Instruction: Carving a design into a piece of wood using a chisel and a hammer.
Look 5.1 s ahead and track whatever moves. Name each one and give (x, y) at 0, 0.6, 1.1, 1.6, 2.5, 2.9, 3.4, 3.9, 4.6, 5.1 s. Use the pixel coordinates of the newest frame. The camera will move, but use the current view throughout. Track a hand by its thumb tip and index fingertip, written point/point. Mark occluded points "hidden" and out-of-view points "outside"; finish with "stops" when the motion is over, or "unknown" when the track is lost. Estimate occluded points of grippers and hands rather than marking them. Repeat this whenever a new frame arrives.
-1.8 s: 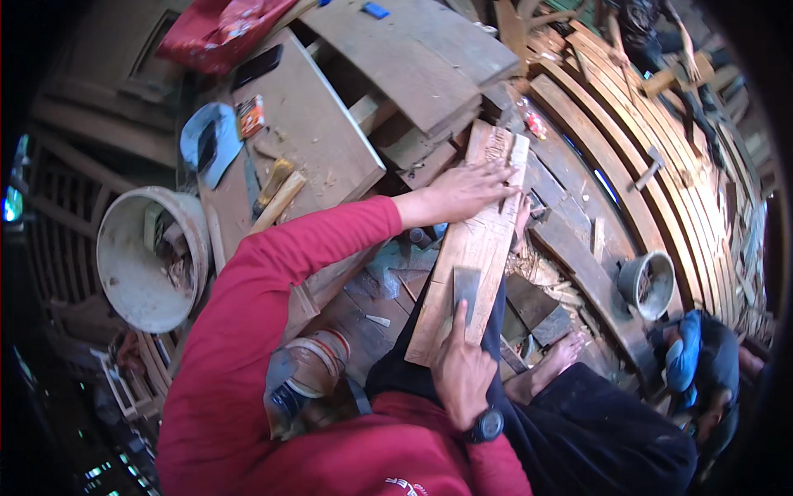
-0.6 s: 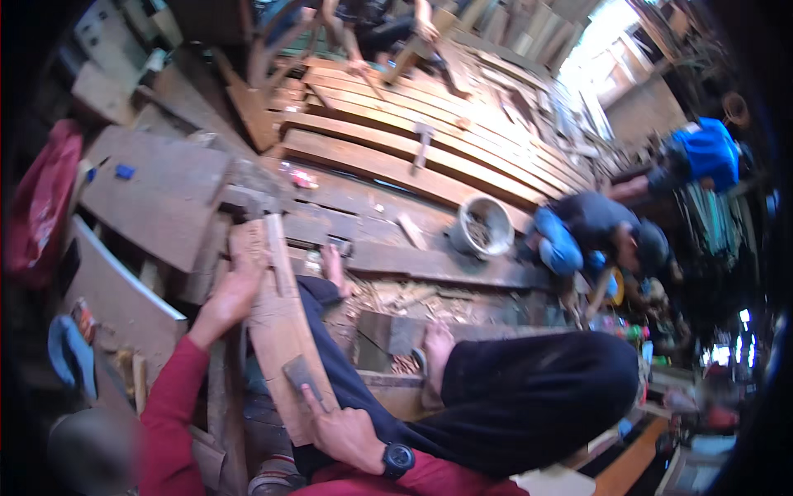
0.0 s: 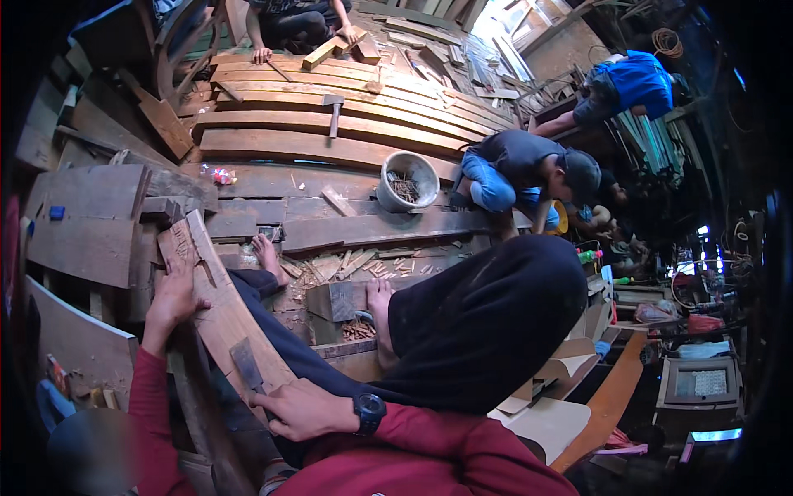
wide flat metal chisel: (249, 370) (249, 366) (259, 351) (257, 355) (269, 364) (255, 376) (244, 356) (245, 349) (240, 343) (237, 342)
left hand: (201, 308)/(181, 248) (205, 309)/(189, 252) (219, 300)/(208, 252) (216, 302)/(203, 253) (210, 299)/(201, 253) (211, 302)/(200, 253) (209, 310)/(195, 259) (214, 309)/(198, 259) (210, 307)/(196, 257) (204, 307)/(193, 254)
right hand: (279, 425)/(255, 402) (271, 415)/(250, 383) (296, 402)/(276, 387) (301, 405)/(277, 393) (300, 414)/(276, 396) (294, 419)/(257, 394) (285, 398)/(254, 369) (284, 391)/(258, 365) (277, 390)/(253, 366) (279, 384)/(253, 364)

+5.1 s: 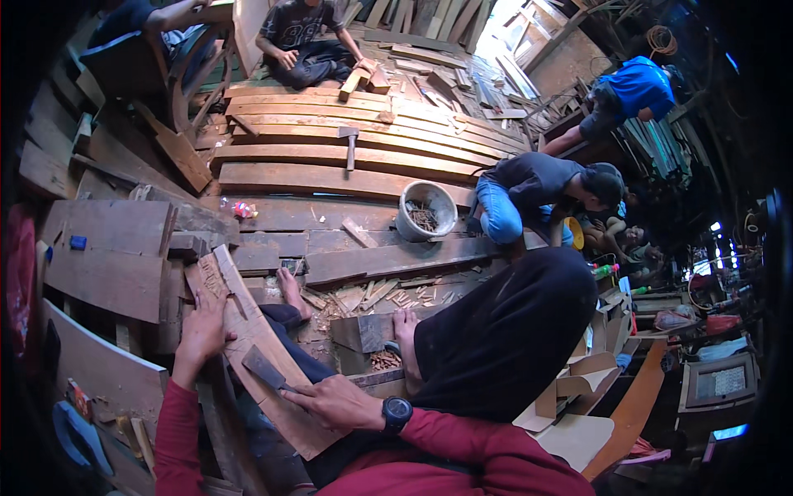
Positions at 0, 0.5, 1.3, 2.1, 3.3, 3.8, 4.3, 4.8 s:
right hand: (310, 411)/(285, 393) (304, 420)/(281, 402) (299, 428)/(283, 411) (305, 429)/(284, 412) (307, 420)/(275, 395) (312, 419)/(288, 396) (299, 419)/(281, 399) (307, 421)/(288, 403)

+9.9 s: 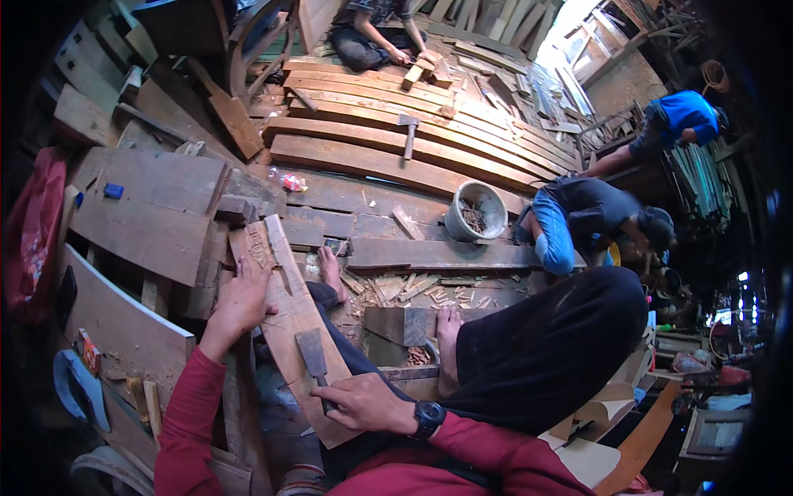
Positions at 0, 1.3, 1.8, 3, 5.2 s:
wide flat metal chisel: (313, 358) (306, 347) (308, 347) (307, 356) (301, 379)
right hand: (329, 411)/(316, 393) (331, 407)/(314, 379) (332, 409)/(317, 385) (328, 413)/(315, 389) (328, 437)/(316, 418)

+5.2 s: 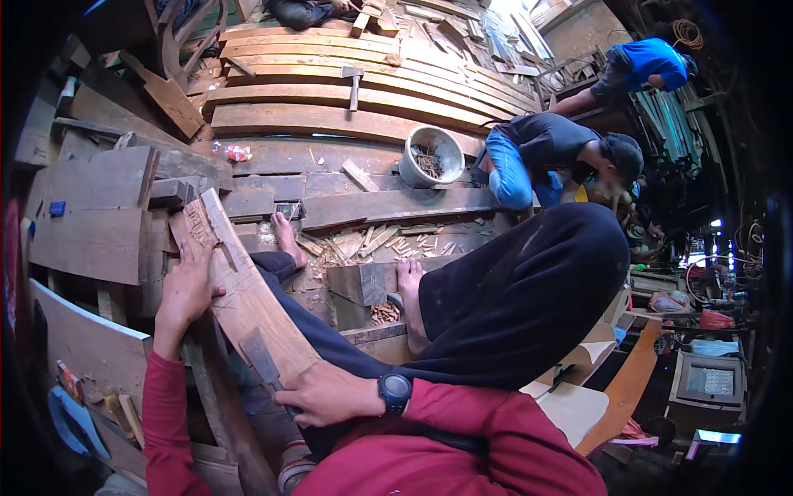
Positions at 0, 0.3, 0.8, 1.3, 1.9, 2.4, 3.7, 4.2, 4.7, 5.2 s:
wide flat metal chisel: (263, 361) (263, 353) (268, 361) (269, 357) (272, 361) (274, 364) (270, 365) (272, 349) (272, 348) (269, 330)
right hand: (301, 418)/(285, 399) (302, 413)/(281, 393) (301, 419)/(285, 399) (306, 412)/(286, 394) (308, 417)/(293, 394) (306, 421)/(295, 399) (306, 422)/(287, 398) (308, 410)/(294, 385) (305, 412)/(284, 385) (304, 394)/(285, 369)

